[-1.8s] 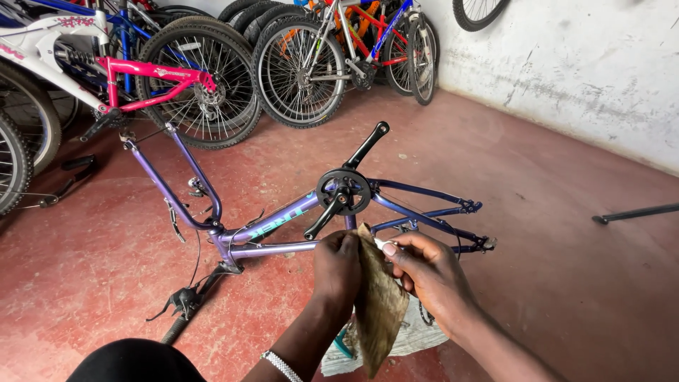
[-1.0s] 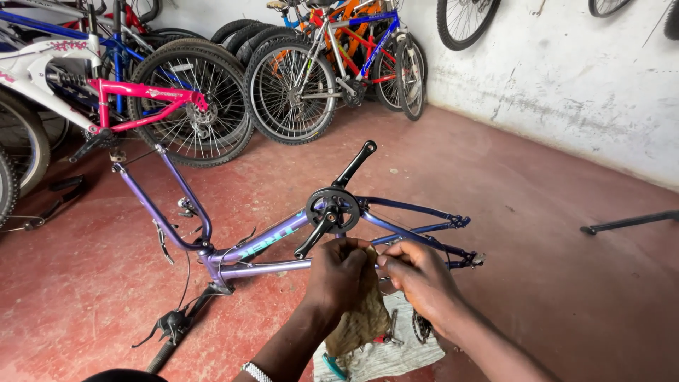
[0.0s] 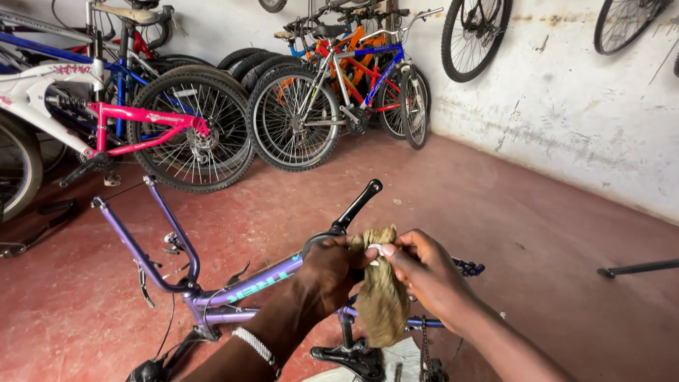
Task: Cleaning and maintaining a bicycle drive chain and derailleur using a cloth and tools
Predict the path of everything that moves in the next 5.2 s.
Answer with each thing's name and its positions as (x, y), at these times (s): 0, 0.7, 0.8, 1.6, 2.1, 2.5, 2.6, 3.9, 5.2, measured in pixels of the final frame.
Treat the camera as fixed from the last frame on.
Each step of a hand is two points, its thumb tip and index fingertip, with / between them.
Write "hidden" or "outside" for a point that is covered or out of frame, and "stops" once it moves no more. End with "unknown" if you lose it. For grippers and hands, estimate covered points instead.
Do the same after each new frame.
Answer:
dirty olive cloth rag: (382, 292) (376, 321) (375, 313) (372, 311) (369, 320) (366, 321) (366, 324) (380, 332) (392, 369)
silver derailleur hanger: (378, 250) (391, 241) (386, 243) (370, 250) (376, 255) (375, 255) (377, 254) (372, 270) (404, 305)
small silver bolt: hidden (429, 266) (424, 269) (416, 253) (414, 254) hidden hidden hidden hidden
left hand: (371, 250)/(373, 248) (379, 255)/(395, 265) (377, 245)/(395, 261) (360, 258)/(373, 268) (368, 263)/(380, 256) (368, 263)/(381, 259) (372, 261)/(382, 256) (378, 276)/(374, 276) (403, 294)/(396, 325)
right hand: (389, 249)/(386, 256) (422, 227)/(406, 247) (425, 232)/(406, 246) (422, 251)/(407, 243) (421, 247)/(398, 246) (412, 258)/(398, 247) (409, 256)/(399, 250) (380, 277)/(379, 278) (415, 310)/(411, 315)

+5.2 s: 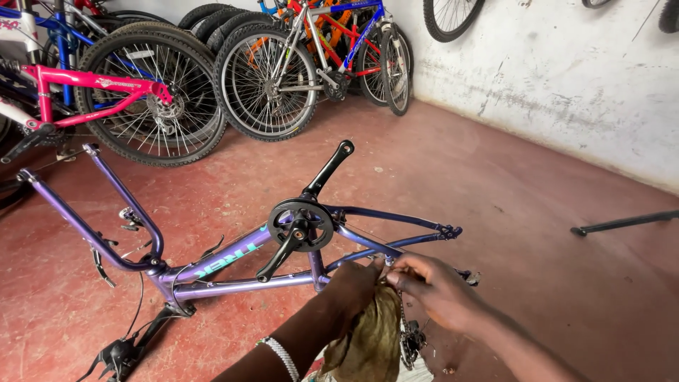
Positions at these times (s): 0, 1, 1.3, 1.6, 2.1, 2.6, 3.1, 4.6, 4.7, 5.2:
dirty olive cloth rag: (369, 337) (402, 371) (439, 356) (453, 357) (436, 351) (432, 355) (427, 362) outside stops
silver derailleur hanger: (382, 273) (475, 274) (476, 276) (465, 266) (455, 269) (453, 270) (449, 280) (475, 311) (477, 313) (484, 326)
small silver bolt: hidden hidden hidden (510, 275) (486, 270) (482, 270) (477, 271) hidden hidden hidden
left hand: (381, 262)/(374, 293) (434, 314)/(426, 313) (459, 302)/(454, 286) (458, 282)/(459, 287) (451, 279)/(448, 285) (453, 283)/(444, 283) (448, 292)/(438, 292) (466, 319)/(462, 320) (469, 327)/(464, 326) (473, 332)/(469, 335)
right hand: (392, 277)/(389, 283) (494, 273)/(491, 270) (491, 277)/(490, 272) (491, 253)/(481, 260) (502, 273)/(473, 261) (485, 270)/(471, 262) (486, 271)/(472, 262) (496, 270)/(496, 269) (492, 270)/(492, 270) (482, 267)/(477, 269)

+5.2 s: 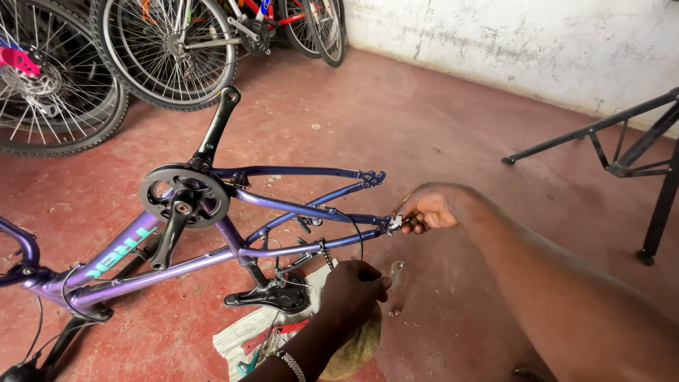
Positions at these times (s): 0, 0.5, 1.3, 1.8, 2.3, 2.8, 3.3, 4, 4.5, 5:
dirty olive cloth rag: (356, 345) (359, 345) (341, 303) (339, 306) (353, 293) (340, 270) (344, 283) (352, 287) stops
silver derailleur hanger: (396, 275) (396, 276) (361, 218) (361, 221) (381, 218) (398, 221) stops
small silver bolt: hidden hidden hidden hidden (387, 201) (413, 208) (407, 208) stops
left hand: (385, 283)/(383, 287) (386, 285)/(384, 289) (357, 241)/(357, 235) (358, 243)/(355, 235) (380, 236)/(377, 225) (371, 247)/(381, 200) (371, 245)/(387, 208) (378, 236)/(393, 213) stops
right hand: (399, 217)/(395, 219) (389, 208)/(397, 217) (383, 209)/(393, 219) (381, 209)/(391, 219) (387, 212)/(383, 208) (415, 222)/(416, 225) (409, 217)/(408, 222) (405, 220)/(401, 221) (405, 220)/(404, 216) (405, 220)/(406, 217)

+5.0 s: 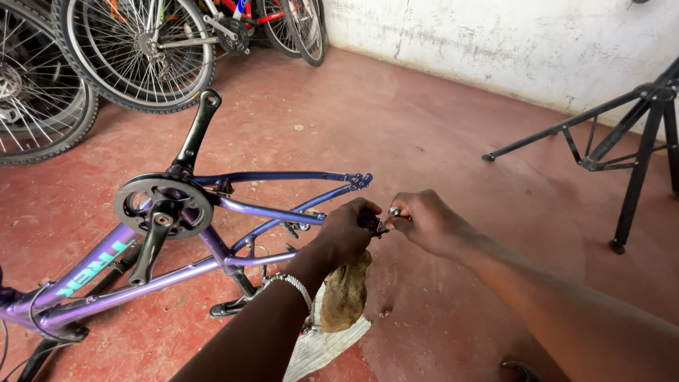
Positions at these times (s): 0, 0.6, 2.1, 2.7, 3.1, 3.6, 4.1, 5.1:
dirty olive cloth rag: (345, 295) (362, 298) (352, 289) (354, 288) (354, 289) (352, 289) (353, 289) (344, 292)
silver derailleur hanger: (384, 225) (384, 223) (387, 208) stops
small silver bolt: (395, 211) (393, 211) (379, 219) (379, 221) (380, 222) (379, 221) hidden hidden
left hand: (369, 239)/(381, 218) (377, 233)/(379, 218) (376, 223)/(380, 215) (371, 223)/(379, 214) (371, 223)/(379, 215) (370, 223)/(378, 216) (376, 218)/(375, 220) (372, 222)/(375, 217)
right hand: (393, 223)/(394, 219) (390, 228)/(393, 220) (383, 234)/(385, 226) (383, 231)/(385, 228) (386, 233)/(387, 227) (387, 232)/(390, 226) (380, 232)/(380, 235) (372, 238)/(378, 229)

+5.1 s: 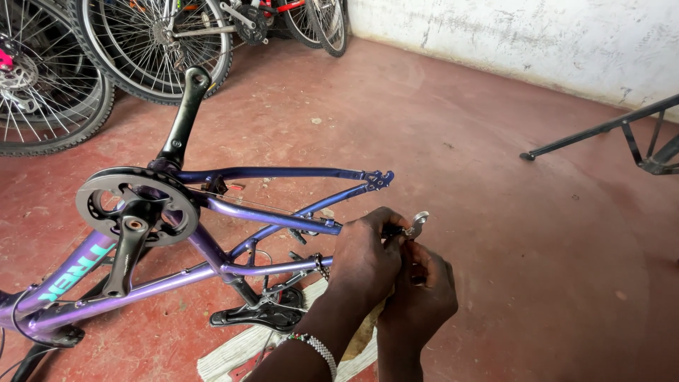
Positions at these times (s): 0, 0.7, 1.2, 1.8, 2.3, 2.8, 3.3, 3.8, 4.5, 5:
left hand: (401, 241)/(405, 234) (399, 235)/(408, 234) (398, 236)/(408, 234) (401, 243)/(410, 237) (399, 247)/(409, 236) (402, 238)/(408, 235) (399, 240)/(407, 235) (403, 240)/(408, 237) (394, 246)/(405, 235) (386, 252)/(406, 235)
right hand: (400, 261)/(408, 249) (406, 249)/(409, 248) (400, 252)/(408, 250) (414, 248)/(400, 262) (408, 244)/(407, 251) (409, 243)/(403, 255) (400, 249)/(408, 251) (405, 249)/(411, 252) (408, 248)/(417, 246) (410, 251)/(417, 235)

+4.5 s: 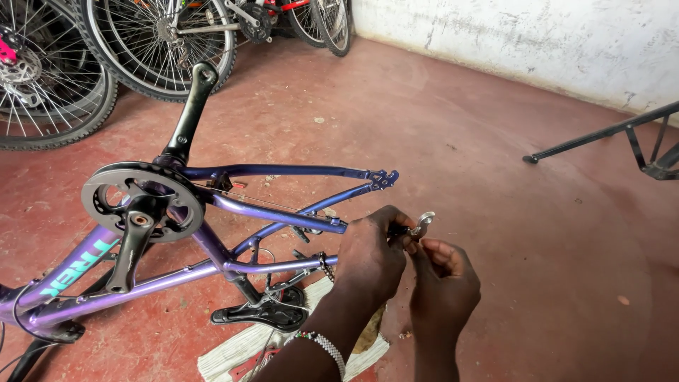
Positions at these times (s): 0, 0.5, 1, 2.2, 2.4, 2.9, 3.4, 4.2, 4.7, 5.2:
right hand: (412, 248)/(422, 245) (414, 251)/(421, 235) (415, 248)/(417, 245) (412, 247)/(421, 245) (413, 248)/(420, 243) (413, 251)/(413, 240) (415, 250)/(421, 238) (418, 247)/(409, 236) (415, 247)/(422, 237) (411, 250)/(418, 245)

